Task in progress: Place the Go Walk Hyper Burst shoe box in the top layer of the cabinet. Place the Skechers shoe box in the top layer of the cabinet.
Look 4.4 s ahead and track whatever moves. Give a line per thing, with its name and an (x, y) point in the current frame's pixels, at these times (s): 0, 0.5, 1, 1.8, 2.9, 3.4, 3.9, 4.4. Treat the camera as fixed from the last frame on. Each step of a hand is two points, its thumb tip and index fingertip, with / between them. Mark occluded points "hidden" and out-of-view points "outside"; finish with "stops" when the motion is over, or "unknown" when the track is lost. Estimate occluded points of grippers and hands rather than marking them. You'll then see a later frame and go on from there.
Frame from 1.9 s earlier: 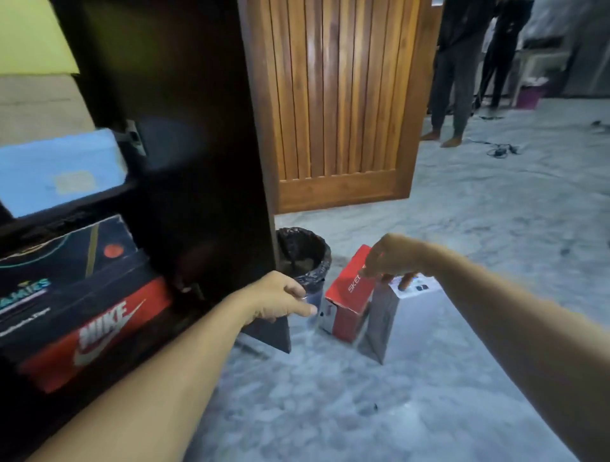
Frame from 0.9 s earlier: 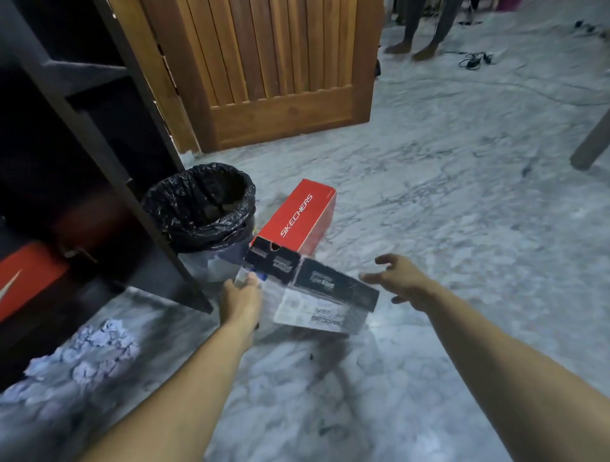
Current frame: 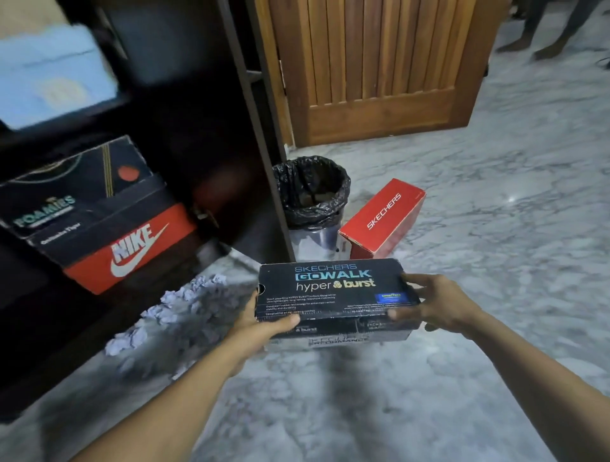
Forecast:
black and white Go Walk Hyper Burst shoe box: (336, 303) (124, 274) hidden hidden hidden hidden hidden hidden
red Skechers shoe box: (382, 221) (382, 221) (382, 221) (382, 221) (382, 221) (382, 221) (382, 221) (391, 239)
left hand: (301, 322)/(283, 294) (81, 299)/(59, 268) outside unknown
right hand: (390, 317)/(391, 279) (221, 268)/(236, 232) outside unknown

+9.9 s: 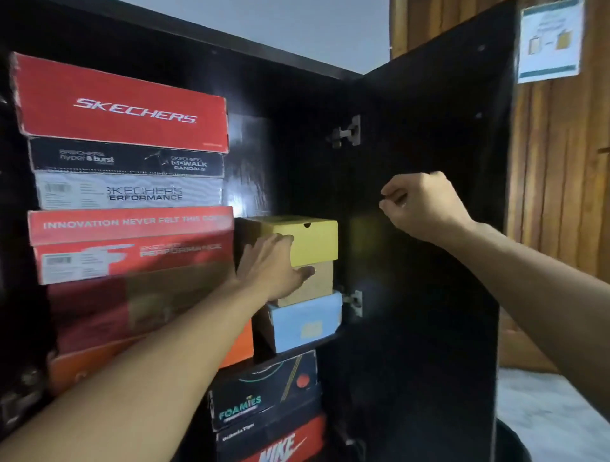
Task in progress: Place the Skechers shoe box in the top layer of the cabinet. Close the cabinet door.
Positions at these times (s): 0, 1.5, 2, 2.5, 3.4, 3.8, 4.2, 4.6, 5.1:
dark wooden cabinet door: (429, 257) (319, 260) (302, 255) (301, 256) (306, 269) stops
dark wooden cabinet door: outside outside outside outside outside outside (105, 321) (127, 297) (122, 270)
left hand: (316, 266)/(295, 239) (289, 353)/(274, 297) (263, 312)/(242, 273) (248, 323)/(243, 290) unknown
right hand: (385, 200)/(384, 190) (280, 242)/(291, 179) (267, 237)/(256, 186) (268, 245)/(249, 202) unknown

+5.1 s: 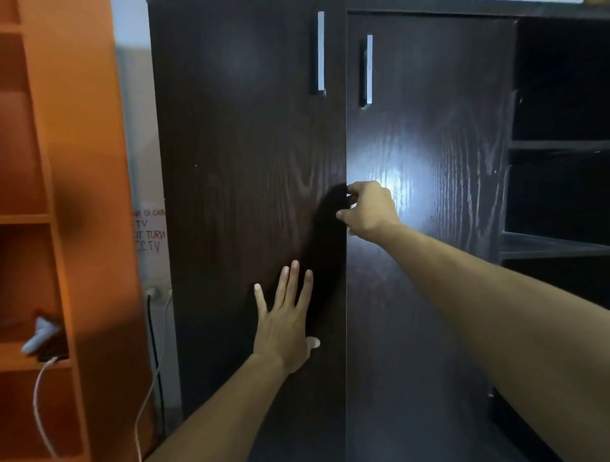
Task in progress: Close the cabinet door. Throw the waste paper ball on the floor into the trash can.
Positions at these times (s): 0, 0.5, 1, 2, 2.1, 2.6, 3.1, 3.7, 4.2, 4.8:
dark wooden cabinet door: (255, 229) (249, 249) outside stops
left hand: (319, 335)/(304, 268) (313, 337)/(304, 273) (379, 424)/(382, 382) outside outside outside outside outside outside outside
right hand: (342, 215)/(342, 199) (354, 281)/(341, 230) (415, 382)/(391, 336) outside outside outside outside outside outside outside

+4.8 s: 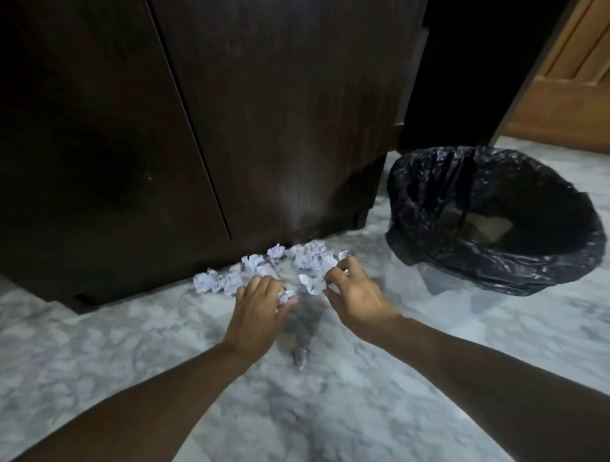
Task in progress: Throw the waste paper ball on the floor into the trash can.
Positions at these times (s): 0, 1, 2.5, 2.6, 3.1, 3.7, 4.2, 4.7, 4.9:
handful of crumpled paper balls: (281, 296) (450, 236) hidden hidden hidden hidden hidden hidden hidden
handful of crumpled paper balls: (322, 281) (501, 221) hidden hidden hidden hidden hidden hidden hidden
handful of crumpled paper balls: (217, 282) (217, 282) (217, 282) (217, 282) (242, 275) (245, 270) (417, 146) (483, 195) hidden
handful of crumpled paper balls: (265, 270) (265, 270) (265, 270) (265, 270) (274, 295) (288, 290) (494, 149) hidden hidden
left hand: (294, 293)/(283, 294) (494, 171)/(468, 153) (241, 293)/(226, 261) (244, 292)/(234, 260) (249, 287)/(245, 274) (251, 281)/(244, 277) (417, 159)/(402, 153) (470, 204)/(456, 211) (448, 198)/(448, 191)
right hand: (325, 286)/(328, 279) (504, 186)/(520, 175) (259, 334)/(277, 283) (254, 328)/(269, 282) (268, 306)/(276, 296) (288, 304)/(290, 286) (473, 146)/(495, 135) (532, 194)/(532, 180) (519, 180)/(512, 168)

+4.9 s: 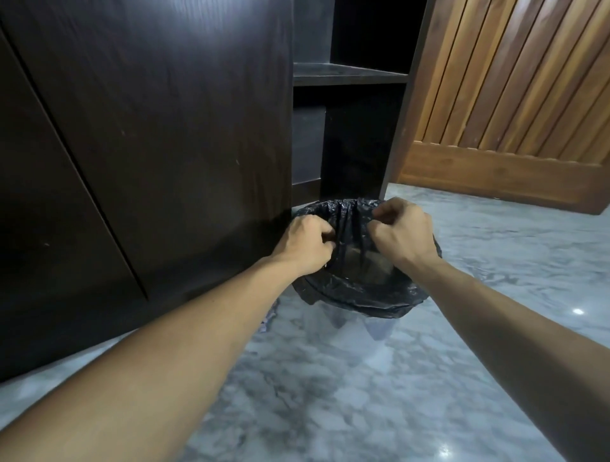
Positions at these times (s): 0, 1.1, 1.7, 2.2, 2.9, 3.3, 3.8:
handful of crumpled paper balls: (204, 300) (204, 300) (230, 291) (210, 309) (188, 274) (290, 196) (363, 253)
handful of crumpled paper balls: (265, 311) (265, 311) (261, 314) (252, 314) (221, 262) (350, 198) hidden
left hand: (332, 240)/(333, 234) (221, 322)/(225, 286) (241, 315)/(244, 296) (220, 327)/(217, 322) (200, 281)/(196, 268) (297, 204)/(290, 189) (358, 244)/(354, 220)
right hand: (374, 223)/(371, 214) (247, 318)/(262, 288) (252, 314)/(259, 308) (256, 321)/(254, 315) (226, 263)/(225, 253) (353, 196)/(353, 188) (395, 217)/(397, 215)

